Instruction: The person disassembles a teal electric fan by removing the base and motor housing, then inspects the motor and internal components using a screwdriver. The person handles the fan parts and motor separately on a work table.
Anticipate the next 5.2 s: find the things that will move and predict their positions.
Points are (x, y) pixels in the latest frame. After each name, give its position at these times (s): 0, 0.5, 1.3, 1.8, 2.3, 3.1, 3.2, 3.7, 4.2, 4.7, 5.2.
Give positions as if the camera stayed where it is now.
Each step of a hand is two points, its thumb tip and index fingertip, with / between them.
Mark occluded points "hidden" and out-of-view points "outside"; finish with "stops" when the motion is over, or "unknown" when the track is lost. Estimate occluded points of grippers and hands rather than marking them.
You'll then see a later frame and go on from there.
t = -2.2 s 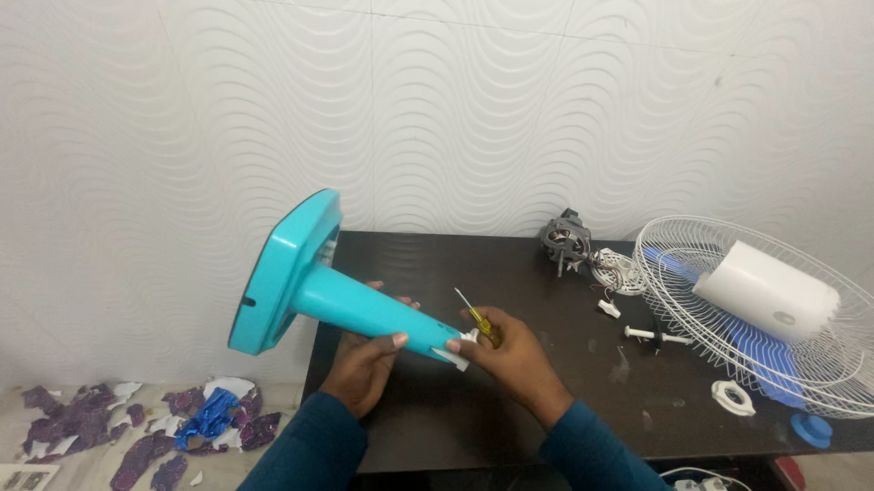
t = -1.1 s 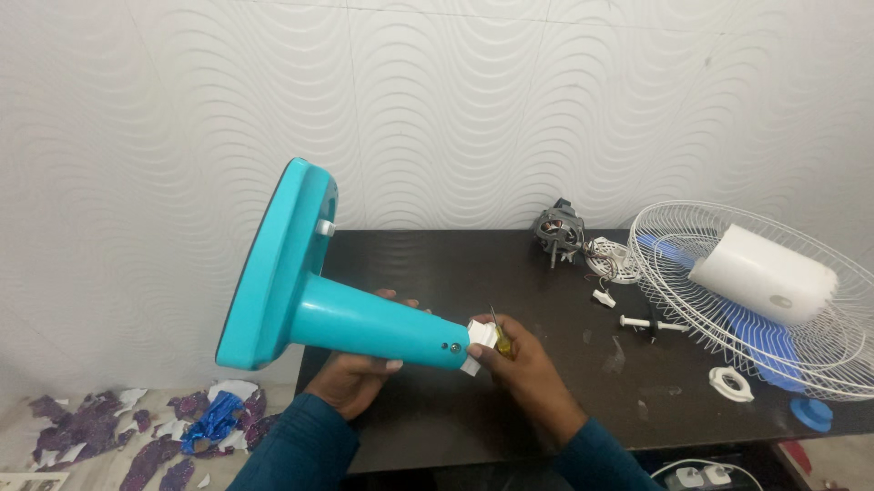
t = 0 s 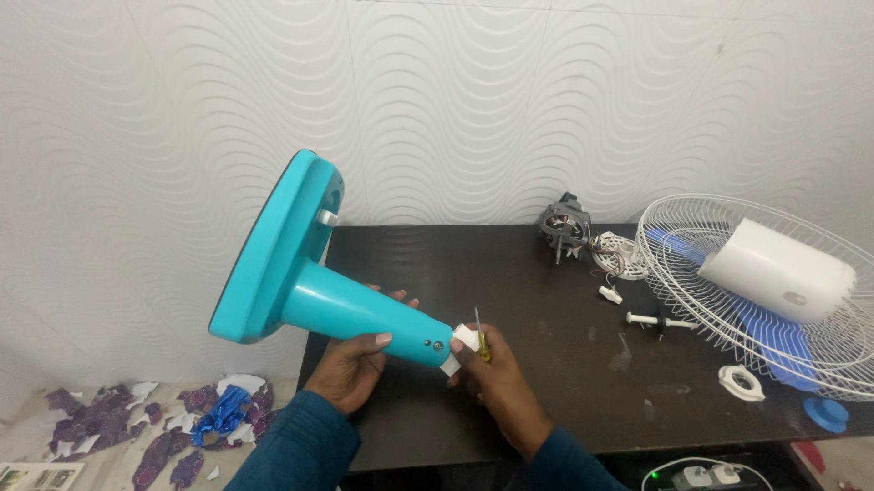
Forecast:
teal fan base with stand: (309, 286) (310, 285) (312, 288) (315, 285) (327, 283) (330, 279) (325, 279) (333, 275) (359, 253) (350, 255) (323, 267)
yellow screwdriver: (482, 341) (482, 345) (480, 344) (480, 345) (475, 356) (480, 355) (483, 354) (483, 351) (492, 354) (491, 349) (521, 318)
left hand: (388, 338)/(375, 289) (390, 340)/(377, 291) (387, 341)/(376, 292) (388, 345)/(379, 295) (385, 350)/(387, 301) (390, 346)/(388, 296) (390, 343)/(384, 294) (396, 332)/(383, 291) (418, 317)/(408, 286) (410, 311)/(407, 288) (399, 308)/(388, 284)
right hand: (455, 340)/(456, 336) (454, 346)/(452, 349) (458, 353)/(458, 347) (456, 358)/(460, 350) (452, 375)/(466, 337) (457, 372)/(454, 349) (454, 366)/(451, 352) (459, 364)/(455, 351) (465, 362)/(467, 341) (462, 355)/(465, 339) (510, 318)/(520, 308)

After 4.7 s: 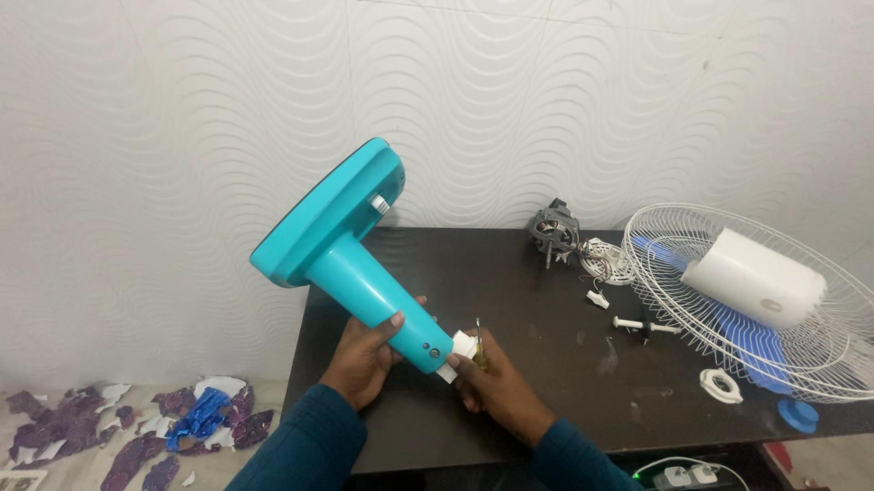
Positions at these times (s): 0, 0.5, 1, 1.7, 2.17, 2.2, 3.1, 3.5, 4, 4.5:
teal fan base with stand: (341, 256) (314, 268) (318, 265) (328, 259) (324, 260) (323, 262) (321, 263) (327, 261) (326, 258) (335, 253)
yellow screwdriver: (481, 352) (509, 322) (519, 305) (525, 319) stops
left hand: (403, 314)/(397, 291) (391, 310)/(378, 287) (396, 306)/(377, 287) (405, 299)/(379, 275) (400, 299)/(379, 279) (400, 299)/(381, 279) (391, 300)/(374, 281) (396, 301)/(376, 284) (394, 300)/(386, 277) (404, 301)/(399, 281)
right hand: (452, 358)/(454, 342) (499, 321)/(508, 312) (524, 312)/(519, 296) (446, 345)/(455, 291) (446, 349)/(453, 301) (445, 350)/(453, 303) (441, 354)/(455, 301) (442, 360)/(460, 313) stops

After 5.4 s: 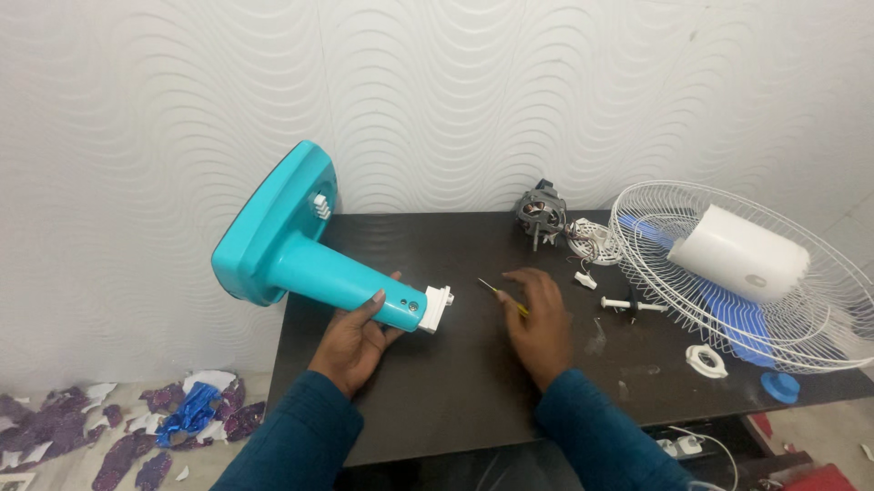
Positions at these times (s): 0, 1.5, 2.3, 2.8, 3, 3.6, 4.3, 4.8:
teal fan base with stand: (300, 259) (327, 243) stops
small white wing knob: (584, 280) (469, 302) (418, 319) (423, 320) (422, 317) (421, 320) (419, 317) (422, 324)
left hand: (379, 295)/(376, 277) (402, 309)/(390, 272) stops
right hand: (503, 295)/(510, 277) (473, 307)/(469, 296) (420, 331)/(429, 318) (411, 325)/(433, 319) (421, 330)/(435, 331) (429, 328)/(436, 322) (426, 342)/(419, 321) (427, 342)/(423, 308)

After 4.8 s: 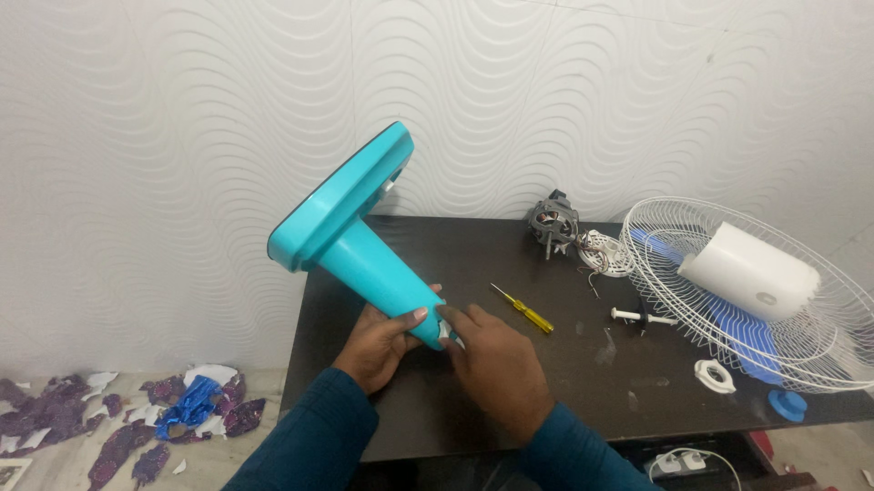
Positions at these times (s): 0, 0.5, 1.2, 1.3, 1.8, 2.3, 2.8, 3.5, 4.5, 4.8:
right hand: (446, 346)/(443, 312) (450, 348)/(455, 342) (446, 343)/(460, 336) (444, 353)/(452, 349) (451, 342)/(456, 343) (421, 369)/(417, 352) (440, 360)/(437, 331) (447, 348)/(461, 335) (449, 344)/(462, 337) (447, 349)/(444, 324)

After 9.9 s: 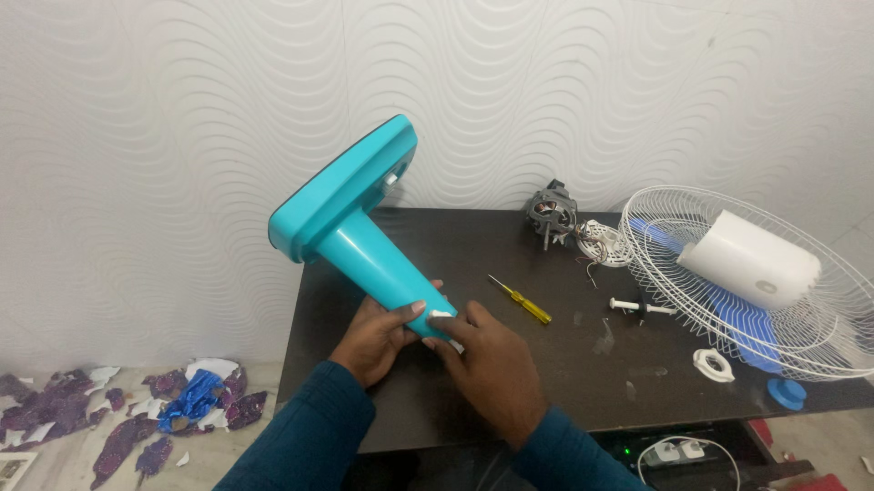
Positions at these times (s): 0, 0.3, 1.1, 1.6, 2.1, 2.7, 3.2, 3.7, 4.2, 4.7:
teal fan base with stand: (351, 235) (354, 234) (355, 234) (353, 234) (364, 235) (375, 235) (383, 240) (373, 235) stops
small white wing knob: (441, 316) (446, 322) (446, 321) (447, 316) (433, 302) (426, 314) (434, 318) (422, 317) (422, 317) (421, 310)
left hand: (420, 301)/(408, 276) (423, 302)/(413, 275) (422, 301)/(411, 276) (421, 301)/(413, 275) (409, 288)/(410, 275) (413, 288)/(387, 266) (424, 297)/(355, 262) (408, 294)/(350, 270) (397, 297)/(351, 259) (406, 295)/(349, 251)
right hand: (432, 346)/(438, 325) (439, 331)/(443, 304) (442, 329)/(446, 309) (448, 324)/(457, 292) (497, 309)/(492, 303) (486, 318)/(478, 313) (486, 327)/(481, 324) (483, 333)/(481, 329) (487, 323)/(486, 316) (521, 292)/(526, 274)

